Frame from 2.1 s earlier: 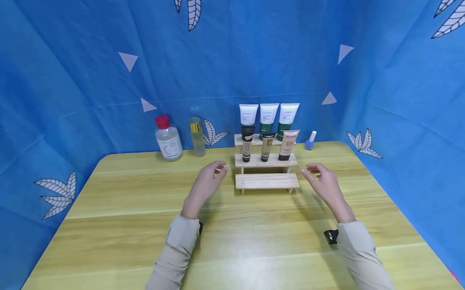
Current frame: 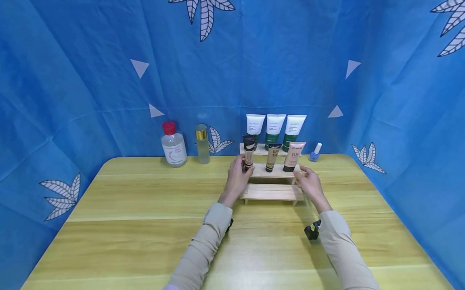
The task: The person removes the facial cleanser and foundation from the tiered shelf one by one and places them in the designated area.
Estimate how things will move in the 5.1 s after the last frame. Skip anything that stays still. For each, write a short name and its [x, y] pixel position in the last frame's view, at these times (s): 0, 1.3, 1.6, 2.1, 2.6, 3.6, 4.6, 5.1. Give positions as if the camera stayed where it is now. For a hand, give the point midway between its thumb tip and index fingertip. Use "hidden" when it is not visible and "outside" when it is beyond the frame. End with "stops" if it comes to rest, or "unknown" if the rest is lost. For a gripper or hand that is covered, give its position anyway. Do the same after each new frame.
black and peach foundation tube: [249, 152] [196, 159] [184, 162] [163, 170] [148, 177] [149, 185] stops
left hand: [252, 160] [202, 171] [188, 175] [166, 182] [150, 188] [147, 195] [157, 179] [178, 174]

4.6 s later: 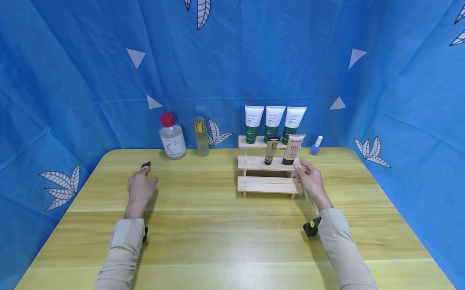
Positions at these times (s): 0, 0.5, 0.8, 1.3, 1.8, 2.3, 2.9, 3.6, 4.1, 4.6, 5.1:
left hand: [156, 172] [176, 167] [187, 165] [211, 162] [229, 163] [236, 162] [248, 160] [264, 157] [270, 153] stops

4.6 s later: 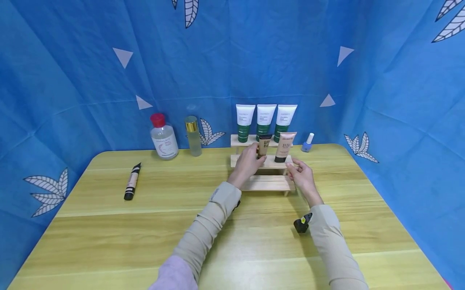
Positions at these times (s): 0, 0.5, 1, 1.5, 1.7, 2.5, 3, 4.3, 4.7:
small tan foundation tube: [263, 148] [261, 150] [252, 152] [234, 153] [228, 153] [191, 157] [170, 162] [160, 179] [157, 180]
left hand: [265, 151] [263, 153] [255, 154] [237, 156] [231, 156] [194, 160] [172, 163] [162, 180] [159, 180]

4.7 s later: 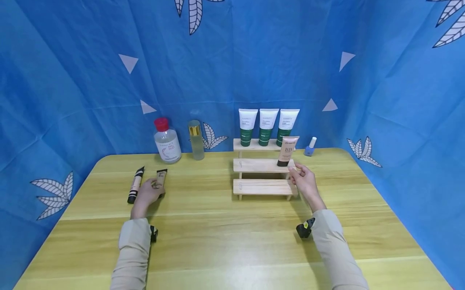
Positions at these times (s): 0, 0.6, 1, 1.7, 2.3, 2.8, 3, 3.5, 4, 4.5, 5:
left hand: [162, 183] [161, 182] [164, 173] [190, 164] [213, 160] [229, 159] [233, 159] [248, 161] [260, 160] [269, 155] [276, 156]

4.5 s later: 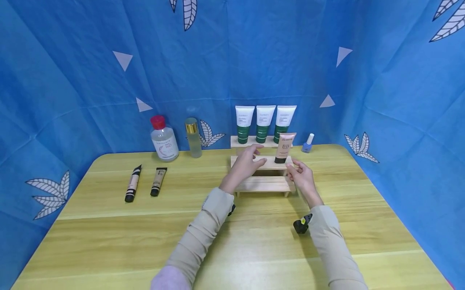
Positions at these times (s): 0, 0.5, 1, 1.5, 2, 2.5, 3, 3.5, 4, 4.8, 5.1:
pink BB cream tube: [284, 148] [284, 148] [284, 148] [283, 148] [283, 148] [279, 149] [273, 152] [265, 154] [256, 154] [229, 155] [219, 155]
left hand: [266, 152] [273, 153] [279, 154] [282, 154] [282, 154] [280, 155] [273, 158] [265, 161] [258, 163] [233, 164] [224, 164]

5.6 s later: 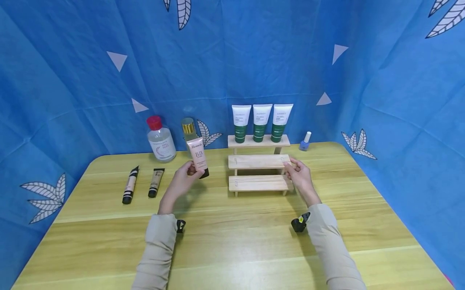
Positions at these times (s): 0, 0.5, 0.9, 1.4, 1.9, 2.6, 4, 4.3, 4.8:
pink BB cream tube: [198, 158] [187, 166] [182, 175] [183, 179] [182, 181] [181, 180] hidden hidden [181, 181]
left hand: [204, 168] [188, 174] [183, 183] [185, 186] [183, 186] [183, 184] [198, 165] [207, 160] [222, 152]

